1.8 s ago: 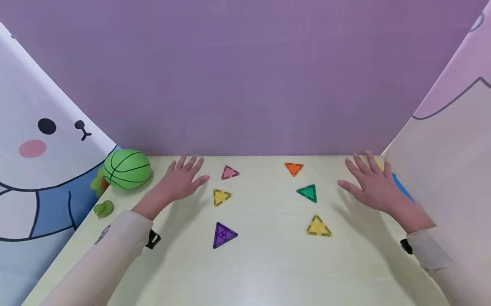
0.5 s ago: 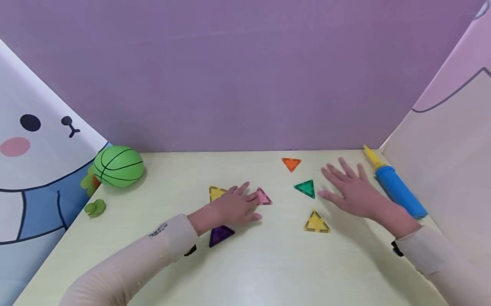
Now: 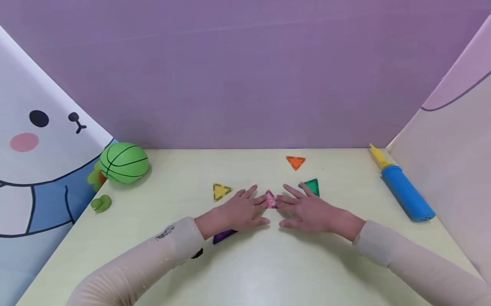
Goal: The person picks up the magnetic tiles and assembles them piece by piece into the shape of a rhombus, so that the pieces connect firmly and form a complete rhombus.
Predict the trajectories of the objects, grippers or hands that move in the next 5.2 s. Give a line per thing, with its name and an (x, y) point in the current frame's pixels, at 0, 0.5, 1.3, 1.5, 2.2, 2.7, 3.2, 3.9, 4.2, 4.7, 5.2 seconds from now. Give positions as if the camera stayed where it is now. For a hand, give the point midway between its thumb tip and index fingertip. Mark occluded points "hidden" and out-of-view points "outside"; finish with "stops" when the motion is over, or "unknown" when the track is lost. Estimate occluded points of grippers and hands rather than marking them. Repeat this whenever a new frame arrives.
yellow triangular magnetic tile: (221, 191) (221, 191) (222, 189) (222, 188) (223, 186) (234, 186) (250, 185) (257, 187) stops
left hand: (268, 212) (261, 203) (219, 189) (220, 191) (223, 189) (234, 183) (250, 182) (258, 190) (257, 197) (258, 193) (256, 193)

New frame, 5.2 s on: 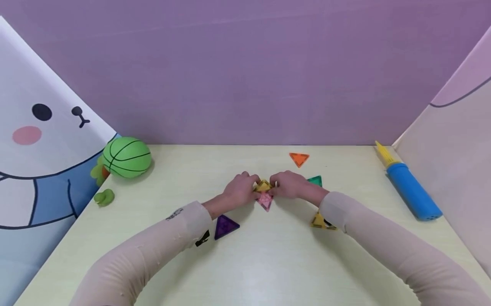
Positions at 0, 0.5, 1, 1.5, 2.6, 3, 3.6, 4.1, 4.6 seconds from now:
purple triangular magnetic tile: (226, 226) (226, 226) (234, 222) (235, 214) (241, 206) (249, 203) (257, 202) (258, 196) (263, 195)
left hand: (258, 189) (222, 209) (233, 220) (235, 217) (241, 201) (252, 202) (257, 199) (257, 195) (262, 193)

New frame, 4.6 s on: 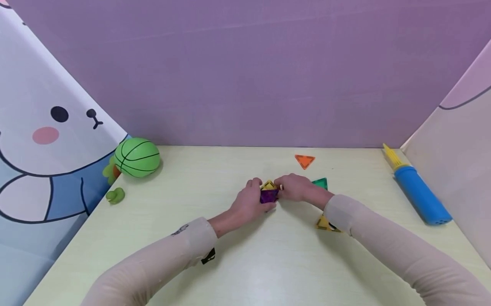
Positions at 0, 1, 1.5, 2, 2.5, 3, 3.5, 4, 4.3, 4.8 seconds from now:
pink triangular magnetic tile: (269, 202) (267, 202) (266, 202) (268, 201) (269, 201) (266, 199) (260, 198) stops
yellow triangular magnetic tile: (269, 186) (268, 188) (266, 190) (267, 190) (268, 191) (258, 189) (251, 189) stops
purple triangular magnetic tile: (269, 196) (258, 196) (258, 196) (260, 195) (261, 197) (262, 199) (256, 198) stops
yellow triangular magnetic tile: (325, 224) (325, 224) (325, 224) (325, 224) (325, 224) (325, 224) (325, 224) (324, 218) (316, 216) (293, 212)
left hand: (267, 194) (260, 196) (261, 194) (263, 194) (263, 194) (260, 196) (252, 197) (249, 197) (248, 197) (249, 192)
right hand: (277, 194) (274, 196) (272, 197) (272, 198) (271, 197) (281, 191) (312, 193) (330, 232) (317, 233) (295, 228)

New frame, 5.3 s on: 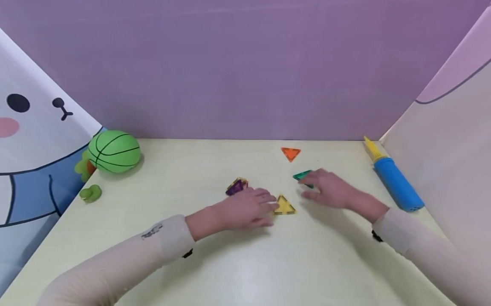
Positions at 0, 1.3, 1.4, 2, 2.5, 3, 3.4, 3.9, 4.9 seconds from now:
yellow triangular magnetic tile: (284, 207) (285, 207) (285, 207) (286, 206) (288, 207) (290, 208) (292, 211) (293, 217) (292, 209)
green triangular magnetic tile: (303, 177) (303, 176) (303, 176) (299, 184) (292, 195) (292, 197) (294, 199) (291, 202) (286, 197)
orange triangular magnetic tile: (291, 153) (291, 153) (291, 153) (291, 153) (291, 153) (291, 153) (291, 153) (290, 153) (305, 165)
right hand: (298, 191) (305, 178) (305, 178) (300, 183) (292, 195) (293, 193) (307, 162) (290, 153) (307, 161)

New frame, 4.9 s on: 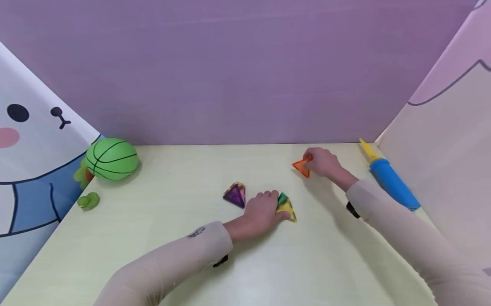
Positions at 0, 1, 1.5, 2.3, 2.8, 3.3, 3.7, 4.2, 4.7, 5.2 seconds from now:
pink triangular magnetic tile: (242, 195) (242, 195) (242, 195) (242, 195) (242, 195) (242, 195) (242, 195) (242, 195) (246, 199) (257, 204)
yellow triangular magnetic tile: (234, 187) (234, 187) (234, 187) (234, 187) (234, 187) (234, 187) (234, 186) (235, 186) (239, 190) (250, 193)
purple triangular magnetic tile: (234, 196) (234, 196) (234, 196) (234, 196) (234, 196) (234, 196) (235, 196) (237, 197) (240, 200) (252, 205)
yellow triangular magnetic tile: (288, 212) (288, 210) (290, 209) (289, 210) (291, 211) (288, 210) (288, 213) (288, 215) (283, 210) (273, 205)
green triangular magnetic tile: (282, 200) (282, 199) (280, 199) (283, 199) (285, 200) (282, 203) (283, 204) (290, 207) (286, 201) (276, 197)
orange triangular magnetic tile: (302, 167) (301, 203) (297, 203) (295, 204) (296, 206) (296, 207) (296, 210) (294, 219) (288, 213) (278, 207)
left hand: (281, 209) (280, 208) (281, 207) (282, 208) (284, 197) (227, 174) (225, 193) (231, 195) (234, 199) (246, 204)
right hand: (303, 163) (300, 197) (296, 200) (292, 205) (294, 199) (294, 198) (295, 202) (298, 219) (288, 212) (280, 208)

